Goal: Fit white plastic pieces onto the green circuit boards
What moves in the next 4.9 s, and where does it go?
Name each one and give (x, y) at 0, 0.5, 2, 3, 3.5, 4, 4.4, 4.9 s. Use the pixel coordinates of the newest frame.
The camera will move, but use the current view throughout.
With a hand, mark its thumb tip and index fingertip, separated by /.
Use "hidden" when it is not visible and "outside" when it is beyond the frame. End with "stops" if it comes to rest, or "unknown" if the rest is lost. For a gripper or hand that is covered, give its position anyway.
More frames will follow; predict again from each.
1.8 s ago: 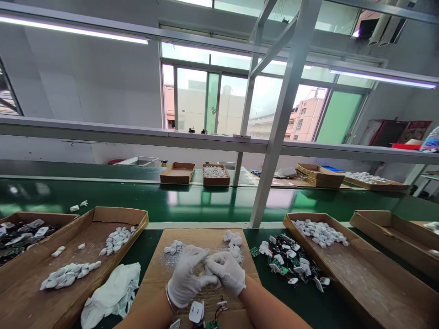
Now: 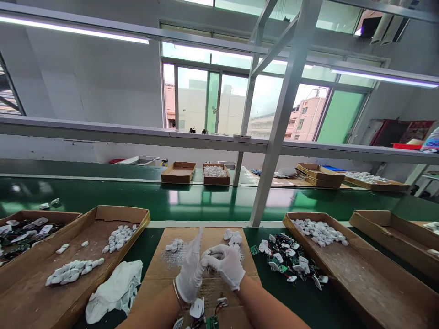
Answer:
green circuit board with wired white square: (207, 262) hidden (223, 207) (232, 170) (201, 171) stops
left hand: (206, 258)/(206, 234) (208, 265)/(210, 234) (211, 259)/(210, 240) (204, 215)/(202, 210) (185, 239)/(182, 235) unknown
right hand: (204, 257)/(206, 255) (208, 255)/(208, 265) (212, 245)/(207, 255) unknown

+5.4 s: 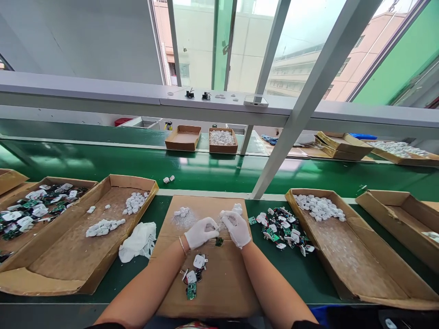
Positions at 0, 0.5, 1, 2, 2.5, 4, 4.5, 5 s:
green circuit board with wired white square: (219, 240) (214, 222) (215, 227) (214, 224) (213, 224) (213, 225) (214, 231) (215, 237)
small white plastic piece: (222, 215) (218, 218) (220, 222) (218, 220) (217, 219) (216, 222) (216, 225) hidden
left hand: (219, 235)/(218, 231) (212, 221)/(208, 218) (214, 231)/(215, 221) (215, 231)/(214, 220) (215, 229)/(214, 219) (216, 231)/(214, 223) (218, 235)/(216, 227) (221, 246)/(218, 238)
right hand: (223, 218)/(224, 214) (219, 227)/(216, 217) (218, 229)/(215, 218) (220, 222)/(217, 218) (220, 223)/(217, 217) (218, 225)/(216, 225) (216, 228)/(213, 229) (211, 239)/(214, 238)

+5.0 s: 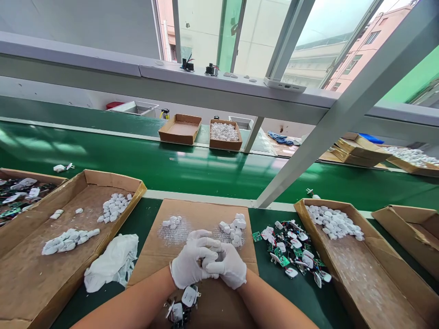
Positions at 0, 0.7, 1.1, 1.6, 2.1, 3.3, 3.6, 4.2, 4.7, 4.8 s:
left hand: (219, 275)/(215, 263) (218, 274)/(220, 257) (218, 273)/(225, 252) (218, 274)/(221, 250) (219, 272)/(219, 254) (215, 266)/(219, 239) (216, 266)/(222, 244) (212, 263)/(216, 235) (214, 286)/(216, 232) (214, 278)/(216, 234)
right hand: (206, 269)/(210, 264) (210, 263)/(206, 261) (212, 263)/(208, 262) (214, 261)/(212, 263) (211, 264)/(213, 265) (214, 256)/(213, 258) (211, 258)/(213, 251) (211, 256)/(213, 252) (206, 263)/(209, 255) (208, 259)/(209, 255)

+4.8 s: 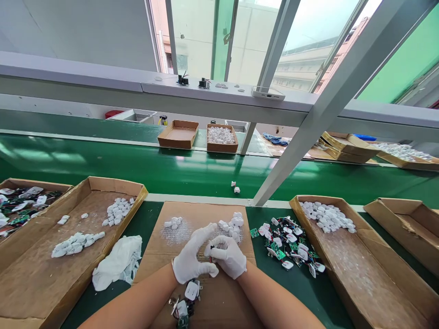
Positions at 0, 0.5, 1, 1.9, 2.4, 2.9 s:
left hand: (215, 270)/(215, 231) (213, 274)/(217, 249) (215, 273)/(216, 251) (220, 266)/(214, 256) (215, 264)/(211, 248) (215, 259)/(209, 241)
right hand: (208, 254)/(209, 251) (209, 257)/(208, 255) (210, 259)/(209, 260) (205, 259)/(210, 261) (207, 258)/(205, 259) (209, 254)/(208, 257)

